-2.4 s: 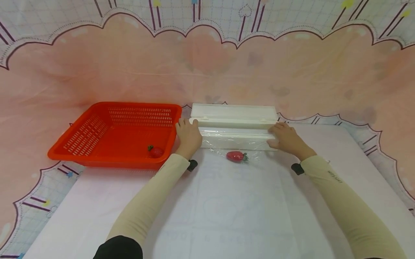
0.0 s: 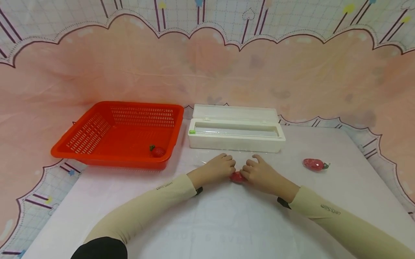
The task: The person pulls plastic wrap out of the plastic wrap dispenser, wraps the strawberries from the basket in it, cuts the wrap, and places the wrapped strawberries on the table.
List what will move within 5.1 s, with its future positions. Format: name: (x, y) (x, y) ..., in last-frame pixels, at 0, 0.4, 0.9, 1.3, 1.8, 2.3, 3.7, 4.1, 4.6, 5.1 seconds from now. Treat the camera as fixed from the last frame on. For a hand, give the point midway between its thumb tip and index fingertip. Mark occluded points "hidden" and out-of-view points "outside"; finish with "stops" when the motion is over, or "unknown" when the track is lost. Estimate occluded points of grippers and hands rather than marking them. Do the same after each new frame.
red strawberry: (237, 177) (237, 186) (238, 185) (238, 183) (237, 180) stops
clear plastic wrap sheet: (237, 168) (236, 171) (235, 172) (236, 172) (236, 171) (236, 173) (237, 172) (237, 176) stops
left hand: (226, 171) (226, 186) (228, 186) (229, 183) (228, 177) (228, 179) (227, 172) (227, 178) stops
right hand: (240, 174) (239, 184) (239, 185) (238, 182) (237, 179) (235, 179) (237, 173) (237, 179) (237, 179) (236, 176)

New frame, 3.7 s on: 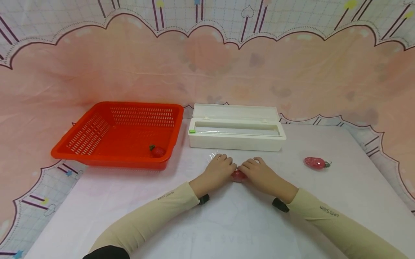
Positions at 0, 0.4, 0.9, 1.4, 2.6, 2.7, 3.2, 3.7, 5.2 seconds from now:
right hand: (238, 173) (237, 179) (237, 179) (237, 175) (236, 176) (236, 175) (236, 176) (235, 175) (233, 182)

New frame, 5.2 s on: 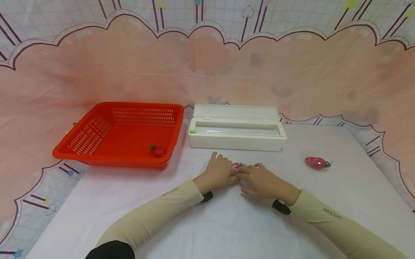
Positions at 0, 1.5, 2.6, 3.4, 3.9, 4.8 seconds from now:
red strawberry: (237, 168) (240, 164) (244, 166) (278, 164) (301, 170) (319, 175)
clear plastic wrap sheet: (237, 168) (240, 164) (244, 165) (277, 164) (300, 171) (318, 175)
left hand: (228, 173) (230, 162) (229, 161) (254, 165) (286, 175) (302, 175)
right hand: (234, 182) (241, 168) (247, 166) (278, 166) (300, 171) (319, 176)

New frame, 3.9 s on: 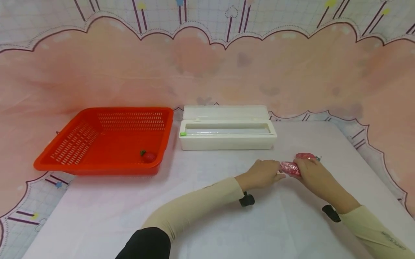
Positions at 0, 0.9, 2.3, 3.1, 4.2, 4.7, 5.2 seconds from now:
red strawberry: (290, 168) (308, 171) (314, 171) stops
clear plastic wrap sheet: (290, 168) (308, 172) hidden hidden hidden hidden hidden
left hand: (277, 173) (293, 172) (267, 154) (201, 131) (225, 128) (200, 129) (188, 130)
right hand: (290, 169) (309, 172) (293, 157) (255, 130) stops

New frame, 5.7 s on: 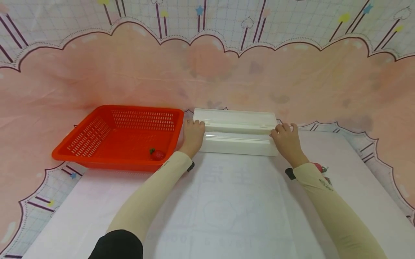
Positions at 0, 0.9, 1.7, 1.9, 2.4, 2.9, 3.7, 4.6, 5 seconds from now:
clear plastic wrap sheet: (238, 134) (239, 131) (240, 129) (240, 128) (240, 128) (240, 128) (241, 127) (240, 148) (240, 138)
left hand: (196, 129) (197, 122) (198, 120) (198, 119) (199, 117) (198, 116) (197, 114) (194, 157) (194, 135)
right hand: (268, 134) (273, 126) (276, 121) (277, 121) (279, 120) (281, 118) (285, 116) (285, 150) (286, 131)

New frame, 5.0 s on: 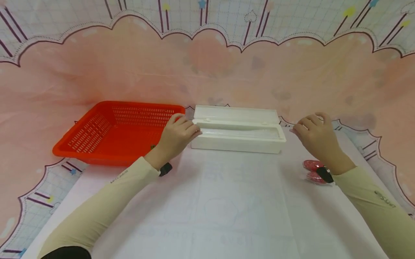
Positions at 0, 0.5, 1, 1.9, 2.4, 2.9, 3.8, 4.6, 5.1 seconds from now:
red strawberry: (158, 149) (158, 149) (158, 149) (158, 149) (158, 149) (158, 149) (158, 149) (160, 149) (157, 140)
clear plastic wrap sheet: (243, 135) (243, 120) (245, 116) (241, 158) (237, 163) (236, 166) stops
left hand: (196, 131) (198, 100) (199, 92) (191, 173) (190, 186) (189, 189) (162, 138) (158, 151) (158, 144)
right hand: (289, 128) (290, 105) (295, 98) (288, 174) (276, 191) (275, 195) stops

